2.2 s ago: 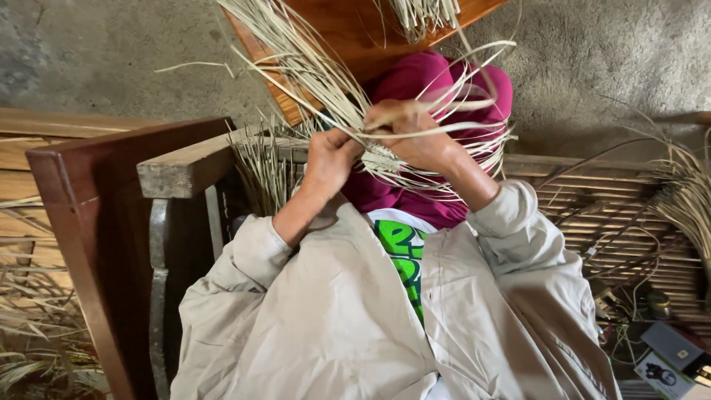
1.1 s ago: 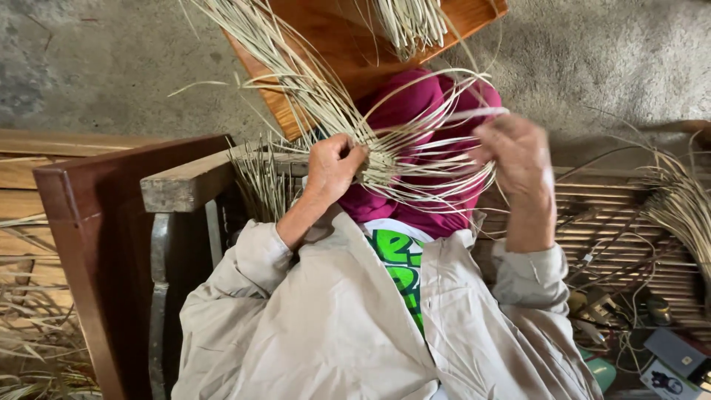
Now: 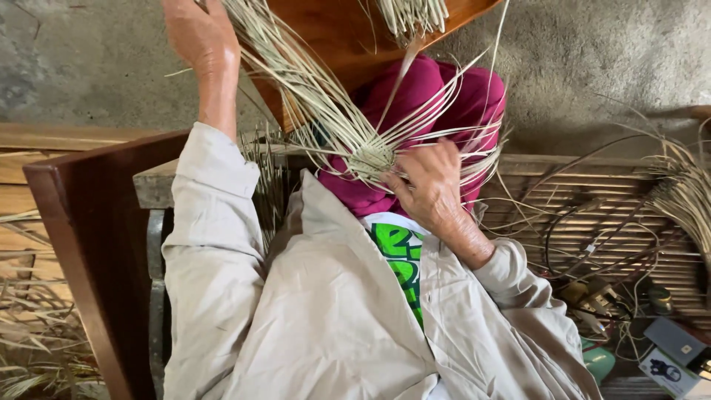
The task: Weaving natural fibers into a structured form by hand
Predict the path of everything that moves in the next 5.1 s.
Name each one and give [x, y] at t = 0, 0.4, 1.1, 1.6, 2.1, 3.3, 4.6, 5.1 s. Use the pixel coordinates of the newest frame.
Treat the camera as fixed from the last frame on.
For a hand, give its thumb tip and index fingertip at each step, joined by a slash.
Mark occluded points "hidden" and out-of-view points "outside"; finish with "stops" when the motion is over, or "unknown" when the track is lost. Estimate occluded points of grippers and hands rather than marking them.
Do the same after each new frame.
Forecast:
single pale straw strand: hidden hidden hidden [370, 10] [354, 35] [385, 105] [381, 115] [386, 121]
left hand: outside [363, 48]/[362, 46] [380, 26]/[368, 25] [374, 53]/[362, 43] [373, 88]/[373, 103] [385, 116]/[384, 108] [261, 113]/[260, 109] [352, 144]/[350, 147]
right hand: [384, 171]/[401, 165] [378, 125]/[394, 118] [394, 126]/[407, 122] [407, 110]/[404, 107] [416, 110]/[409, 82] [390, 118]/[388, 108] [401, 103]/[403, 103] [429, 93]/[428, 99]

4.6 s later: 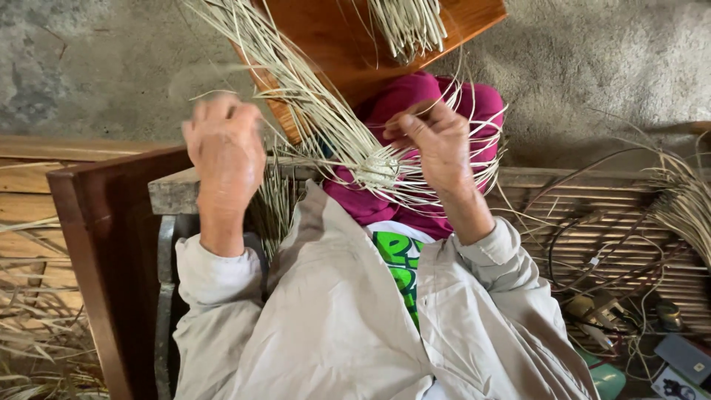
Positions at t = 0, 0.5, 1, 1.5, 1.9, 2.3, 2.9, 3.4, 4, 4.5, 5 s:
left hand: [270, 124]/[270, 119] [355, 153]/[354, 156] [362, 164]/[360, 164] [359, 167]/[355, 171] [355, 165]/[353, 165] [358, 166]/[357, 162] [361, 166]/[360, 170] [360, 166]/[362, 169] [365, 159]/[361, 171] [370, 162]/[363, 163] [243, 58]/[238, 53]
right hand: [402, 115]/[404, 115] [429, 106]/[428, 111] [375, 189]/[368, 170] [375, 176]/[371, 149] [351, 160]/[361, 150] [354, 159]/[358, 153] [361, 159]/[357, 164] [365, 161]/[365, 162] [378, 180]/[366, 168] [455, 156]/[476, 124] [394, 180]/[399, 182]

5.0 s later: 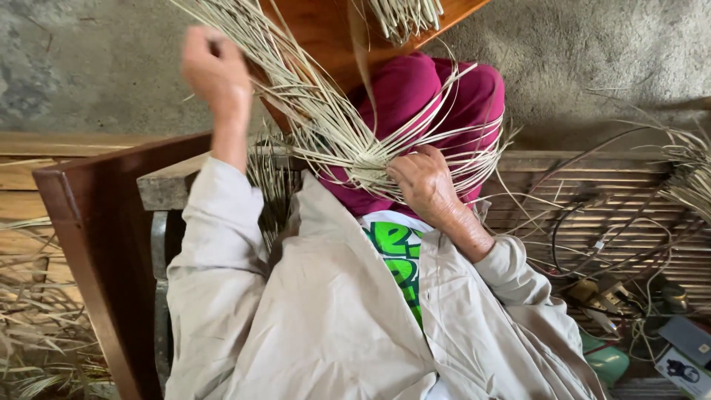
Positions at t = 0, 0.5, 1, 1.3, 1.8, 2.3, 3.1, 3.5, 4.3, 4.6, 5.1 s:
single pale straw strand: hidden hidden hidden [368, 65] [372, 111] [383, 129] [389, 126] hidden hidden hidden hidden
left hand: [225, 44]/[220, 39] [372, 15]/[373, 15] unknown
right hand: [389, 168]/[394, 170] [387, 167]/[394, 170] [385, 168]/[395, 170] [410, 113]/[416, 88] [389, 121]/[394, 120] [407, 142]/[408, 141] [429, 110]/[436, 106] [386, 154]/[383, 145] [607, 41]/[593, 40] [397, 170]/[387, 148] [370, 194]/[362, 170]

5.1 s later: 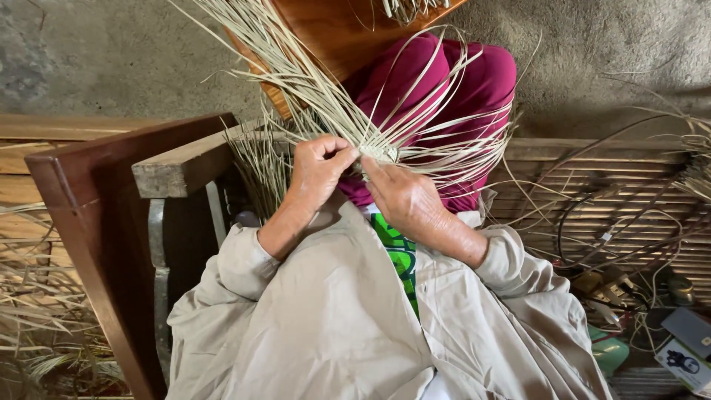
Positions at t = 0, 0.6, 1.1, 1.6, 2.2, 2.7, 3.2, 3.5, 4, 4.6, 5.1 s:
woven straw piece with long loose ends: [374, 154] [371, 159] [371, 159] [373, 159] [373, 162] [377, 162] [374, 163] [373, 160] [371, 157] [390, 140] [388, 139]
left hand: [359, 153]/[356, 153] [354, 153]/[351, 160] [357, 150]/[353, 145] [359, 147]/[359, 153] [364, 146]/[358, 152] [357, 150]/[354, 159] [358, 150]/[355, 151] [361, 144]/[359, 151] [363, 140]/[350, 157] [379, 149]/[364, 158] [384, 141]/[380, 134]
right hand: [369, 183]/[361, 158] [349, 147]/[349, 143] [351, 142]/[359, 138] [359, 148]/[369, 147] [378, 188]/[386, 183] [439, 120]/[453, 75] [371, 136]/[381, 127] [374, 140]/[380, 138] [386, 163]/[389, 175] [388, 174]/[388, 180] [384, 115]/[389, 112]

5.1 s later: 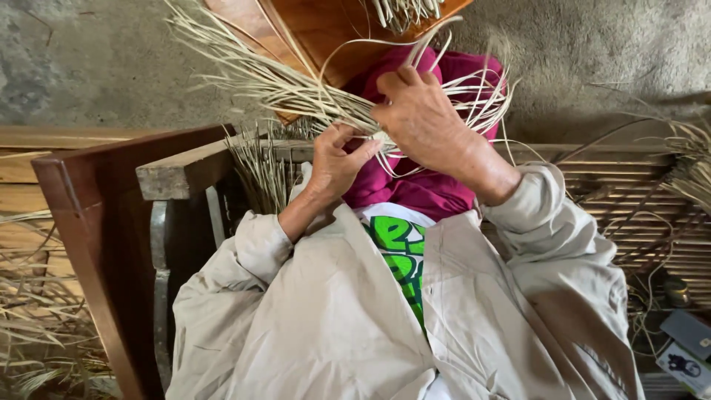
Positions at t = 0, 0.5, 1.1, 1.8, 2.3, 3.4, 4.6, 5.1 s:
woven straw piece with long loose ends: [384, 138] [380, 138] [384, 136] [388, 126] [387, 121] [402, 108] [396, 112] [396, 108]
left hand: [380, 141]/[377, 135] [375, 122]/[344, 144] [373, 127]/[366, 140] [387, 128]/[381, 117] [383, 110]/[382, 110] [395, 113]/[390, 109] [394, 99]/[383, 118] [393, 100]/[388, 99]
right hand: [380, 116]/[385, 113] [382, 115]/[389, 121] [392, 173]/[393, 179] [392, 104]/[387, 100] [390, 97]/[398, 100] [400, 141]/[400, 144] [395, 98]/[403, 96] [412, 138]/[417, 148]

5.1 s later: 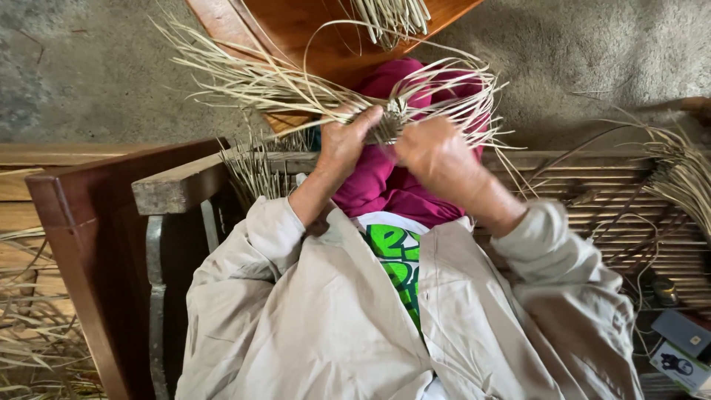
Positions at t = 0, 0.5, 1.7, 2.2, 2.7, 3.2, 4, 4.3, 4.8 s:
woven straw piece with long loose ends: [389, 120] [393, 117] [383, 117] [394, 117] [397, 120] [393, 119] [385, 125] [381, 131] [379, 132]
left hand: [386, 112]/[381, 111] [400, 119]/[390, 109] [382, 122]/[375, 133] [373, 119]/[327, 138] [399, 121]/[390, 117] [394, 121]/[391, 124] [375, 138]/[361, 127] [365, 185]/[365, 180] [341, 144]/[332, 148]
right hand: [405, 148]/[410, 158] [398, 134]/[392, 131] [363, 129]/[370, 129] [377, 126]/[354, 131] [273, 197]/[261, 200] [390, 139]/[393, 121] [364, 152]/[381, 140] stops

